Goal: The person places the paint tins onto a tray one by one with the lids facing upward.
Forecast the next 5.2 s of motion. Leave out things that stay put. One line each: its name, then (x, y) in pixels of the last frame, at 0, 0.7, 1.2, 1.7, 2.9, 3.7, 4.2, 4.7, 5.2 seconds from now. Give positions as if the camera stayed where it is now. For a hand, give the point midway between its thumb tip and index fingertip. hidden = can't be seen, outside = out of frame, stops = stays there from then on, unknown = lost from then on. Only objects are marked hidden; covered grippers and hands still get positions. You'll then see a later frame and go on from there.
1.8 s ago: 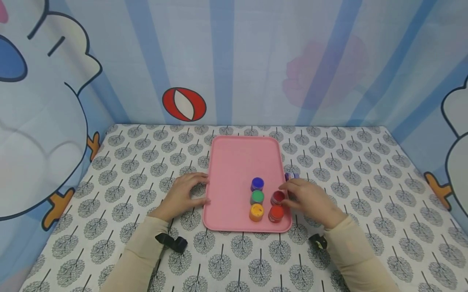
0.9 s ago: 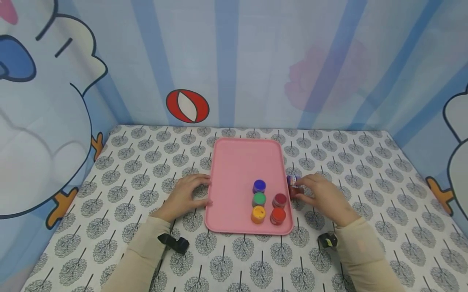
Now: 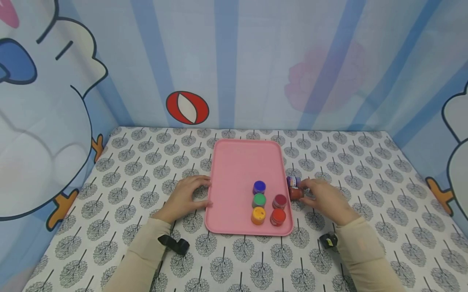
paint tin with brown lid: (295, 194) (295, 195) (295, 195) (295, 195) (289, 187) (280, 188) stops
right hand: (294, 190) (294, 191) (293, 191) (293, 191) (283, 184) (275, 184) stops

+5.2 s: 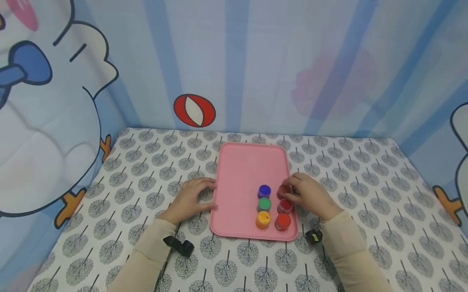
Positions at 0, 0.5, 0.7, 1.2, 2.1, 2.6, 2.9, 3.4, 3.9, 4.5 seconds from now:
right hand: (279, 188) (282, 185) (284, 184) (290, 181) (296, 183) (297, 184) (297, 184) (297, 185) (297, 184) (295, 181)

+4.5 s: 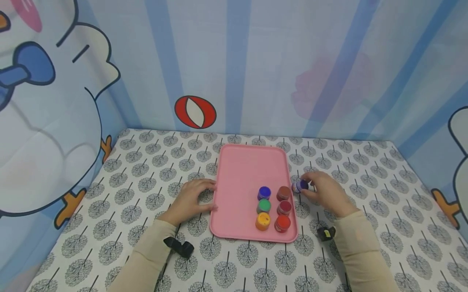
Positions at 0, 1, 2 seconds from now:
paint tin with purple lid: (301, 186) (288, 179) (283, 179)
right hand: (295, 183) (283, 176) (277, 176)

